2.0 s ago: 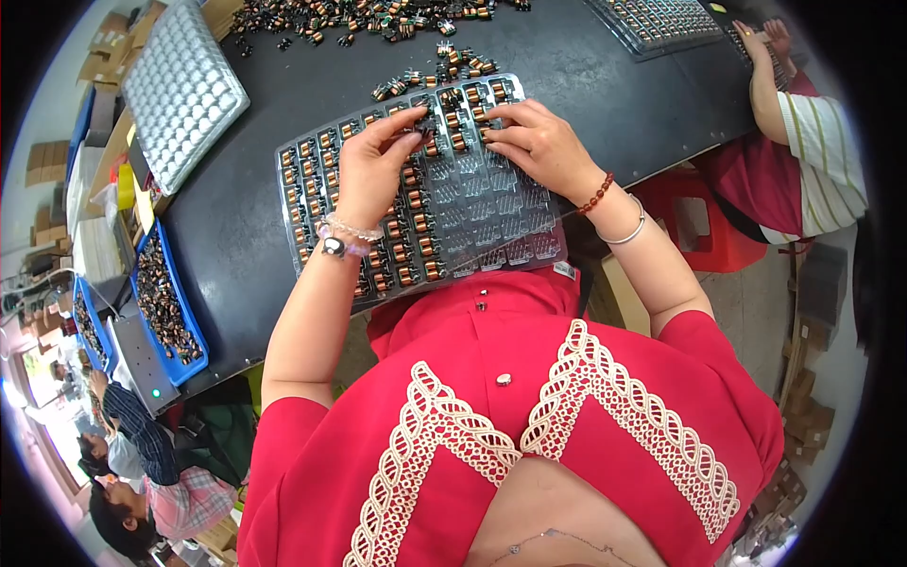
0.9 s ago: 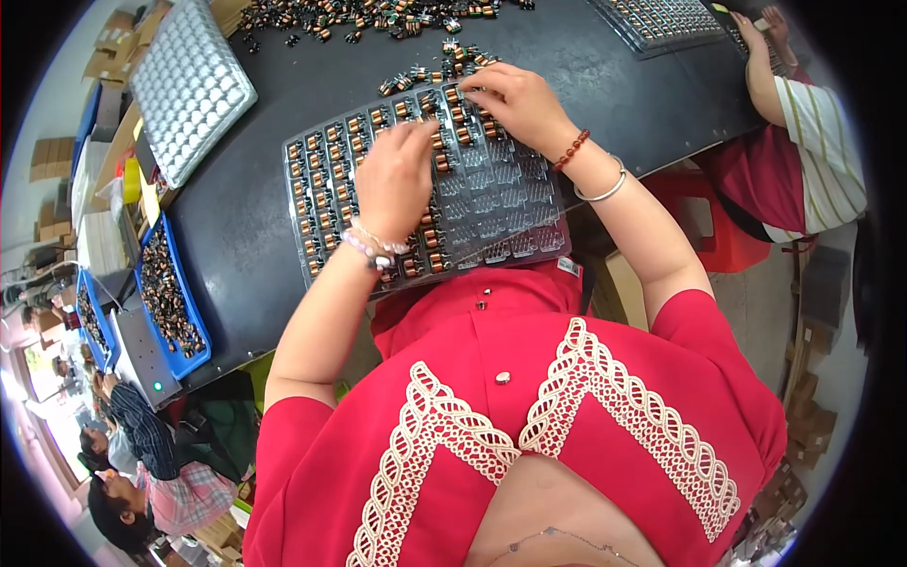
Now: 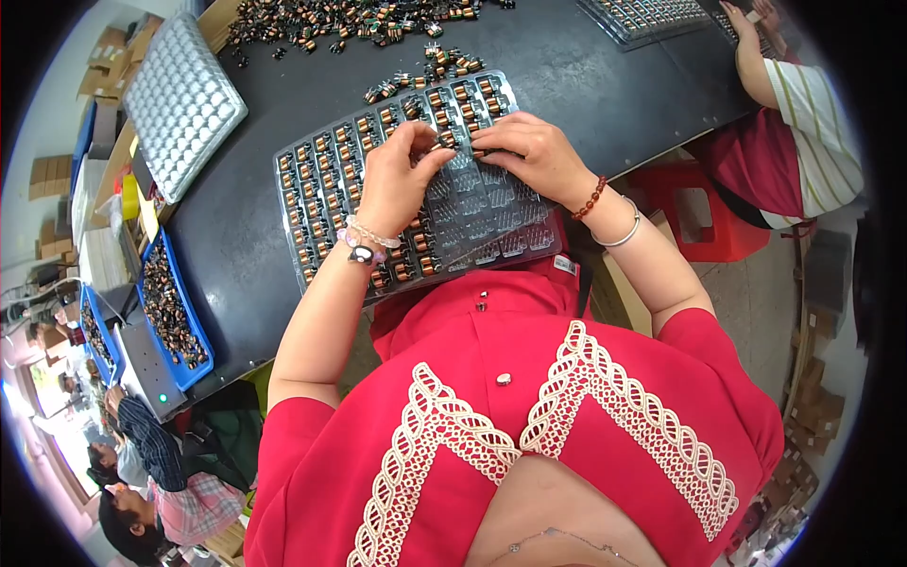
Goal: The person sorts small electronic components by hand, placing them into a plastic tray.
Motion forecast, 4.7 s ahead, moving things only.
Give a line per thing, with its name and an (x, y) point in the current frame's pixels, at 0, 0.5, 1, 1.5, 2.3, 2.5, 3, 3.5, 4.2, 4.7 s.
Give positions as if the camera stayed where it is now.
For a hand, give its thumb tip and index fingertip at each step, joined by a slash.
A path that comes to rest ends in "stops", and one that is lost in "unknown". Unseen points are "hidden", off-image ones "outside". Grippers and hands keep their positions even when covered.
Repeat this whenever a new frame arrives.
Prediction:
small copper coil component: (444, 140) (452, 153) (455, 163) stops
small copper coil component: hidden hidden (474, 67) (486, 108) (504, 154) (504, 156) (509, 151) (506, 146) hidden hidden
small copper coil component: hidden hidden hidden hidden hidden hidden (409, 108) (414, 105) (451, 164) (463, 183)
small copper coil component: hidden hidden hidden hidden hidden hidden hidden hidden (469, 113) (497, 135)
left hand: (447, 153)/(436, 138) (447, 158)/(443, 146) (451, 130)/(447, 123) (427, 86)/(439, 69) (435, 195)/(431, 189) (436, 200)/(430, 194) (413, 125)/(406, 106) (404, 111)/(413, 97) (455, 173)/(452, 163) (456, 182)/(451, 176)
right hand: (492, 157)/(482, 143) (504, 161)/(496, 156) (487, 71)/(480, 57) (495, 110)/(492, 100) (512, 166)/(515, 153) (513, 167)/(520, 156) (520, 158)/(523, 150) (514, 153)/(517, 147) (487, 129)/(474, 119) (506, 157)/(501, 140)

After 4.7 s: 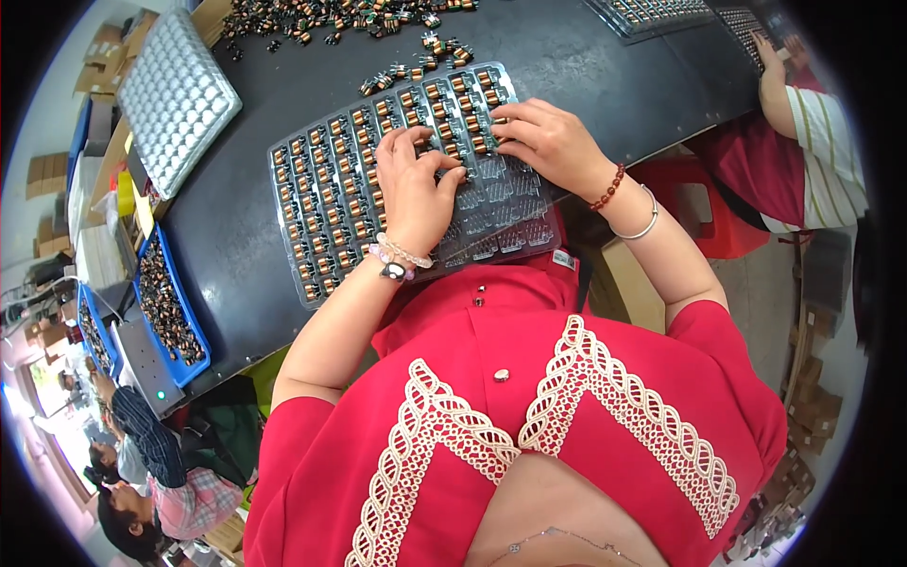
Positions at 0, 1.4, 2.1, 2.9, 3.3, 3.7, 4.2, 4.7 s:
small copper coil component: hidden (413, 115) (450, 141) (494, 174) stops
small copper coil component: (497, 125) (515, 163) (522, 168) stops
small copper coil component: hidden hidden (487, 72) (532, 183) (529, 194) stops
small copper coil component: hidden hidden (385, 77) (379, 66) (403, 84) (445, 215) (447, 207) (453, 215)
small copper coil component: hidden hidden hidden hidden hidden hidden (455, 56) (464, 77)
left hand: (455, 173)/(450, 167) (409, 125)/(411, 105) (498, 193)/(503, 176) (383, 74)/(375, 58) (402, 95)/(396, 79) (434, 225)/(442, 217) (432, 209)/(437, 200) (456, 222)/(453, 200)
right hand: (506, 148)/(502, 130) (536, 163)/(532, 158) (501, 81)/(496, 68) (539, 200)/(532, 185) (475, 70)/(469, 56) (472, 66)/(464, 58) (470, 60)/(463, 54) (441, 60)/(451, 53)

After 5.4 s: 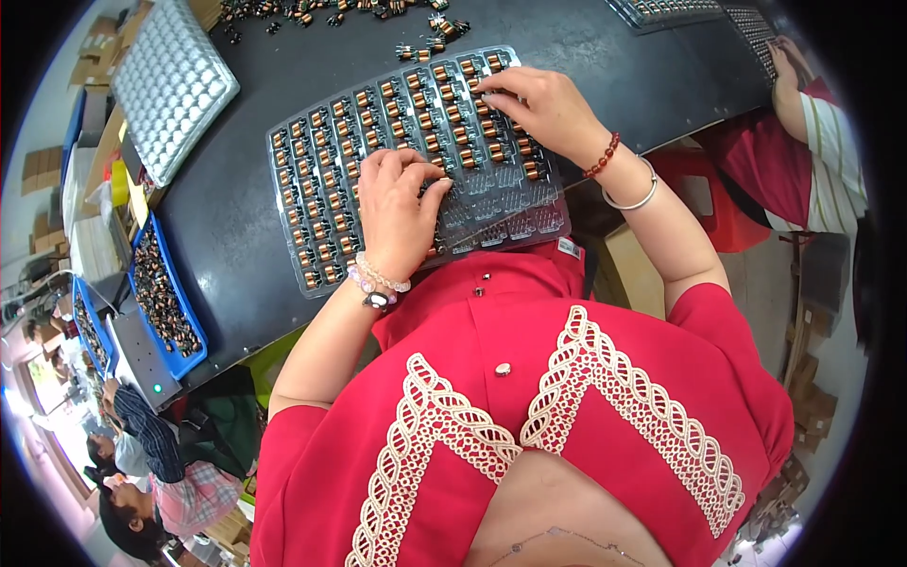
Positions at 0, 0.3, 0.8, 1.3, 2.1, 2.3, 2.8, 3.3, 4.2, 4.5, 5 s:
small copper coil component: (478, 89) (486, 108) (487, 109) (493, 106) (509, 175) (508, 174) (502, 170) stops
small copper coil component: hidden hidden (404, 51) (406, 55) (470, 182) stops
small copper coil component: hidden hidden hidden hidden (421, 56) (421, 56) (412, 60) (403, 64) (450, 204) stops
small copper coil component: hidden hidden hidden hidden hidden hidden hidden (472, 26) (499, 123) (507, 126) (523, 144)
left hand: (442, 182)/(437, 175) (439, 190)/(434, 184) (443, 185)/(434, 178) (400, 53)/(418, 32) (467, 193)/(470, 182) (468, 194)/(471, 185) (421, 71)/(425, 58) (396, 65)/(405, 50) (439, 199)/(435, 192) (438, 201)/(436, 191) (422, 47)/(435, 32)
right hand: (493, 97)/(486, 85) (498, 112)/(488, 102) (494, 115)/(487, 105) (505, 117)/(494, 100) (517, 187)/(507, 168) (516, 187)/(506, 169) (495, 73)/(486, 54) (481, 37)/(468, 24) (510, 126)/(504, 113) (517, 132)/(510, 117) (533, 161)/(522, 143)

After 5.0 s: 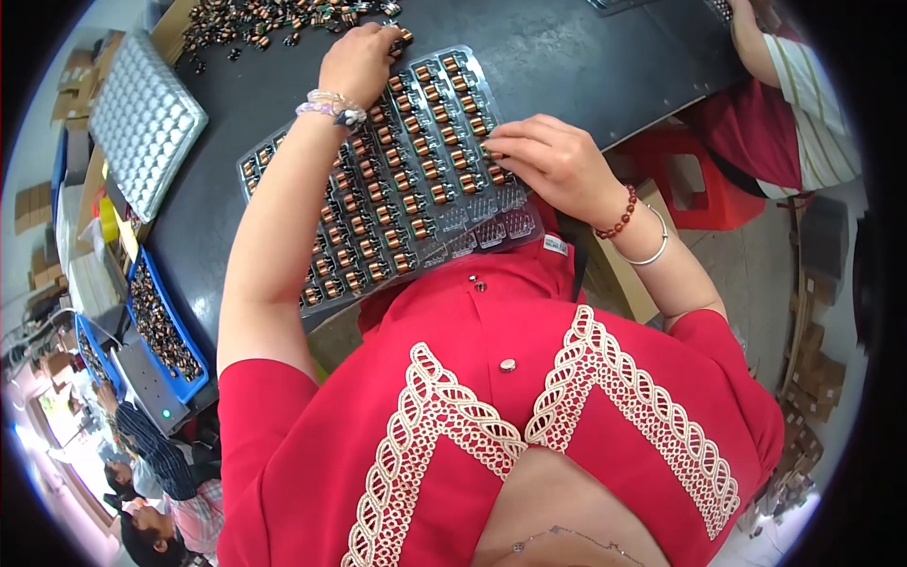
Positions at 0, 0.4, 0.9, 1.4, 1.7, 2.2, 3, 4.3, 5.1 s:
small copper coil component: (490, 152) (510, 199) (497, 190) stops
small copper coil component: (395, 48) (409, 86) (428, 146) (451, 219) (441, 215) (423, 207) stops
small copper coil component: hidden hidden hidden hidden hidden hidden (433, 140) (457, 180) (451, 192)
small copper coil component: hidden hidden hidden hidden hidden hidden (444, 60) (454, 107) (468, 146)
left hand: (388, 52)/(399, 35) (381, 55)/(392, 45) (403, 139)/(396, 131) (448, 221)/(441, 217) (442, 208)/(437, 207) (377, 71)/(389, 55) (443, 141)/(440, 132) (457, 192)/(454, 187) (308, 42)/(299, 31)
right hand: (510, 161)/(496, 145) (526, 203)/(514, 195) (532, 237)/(523, 222) (525, 232)/(523, 219) (516, 219)/(516, 207) (454, 67)/(451, 55) (452, 63)/(441, 48) (463, 122)/(462, 114) (487, 159)/(482, 146)

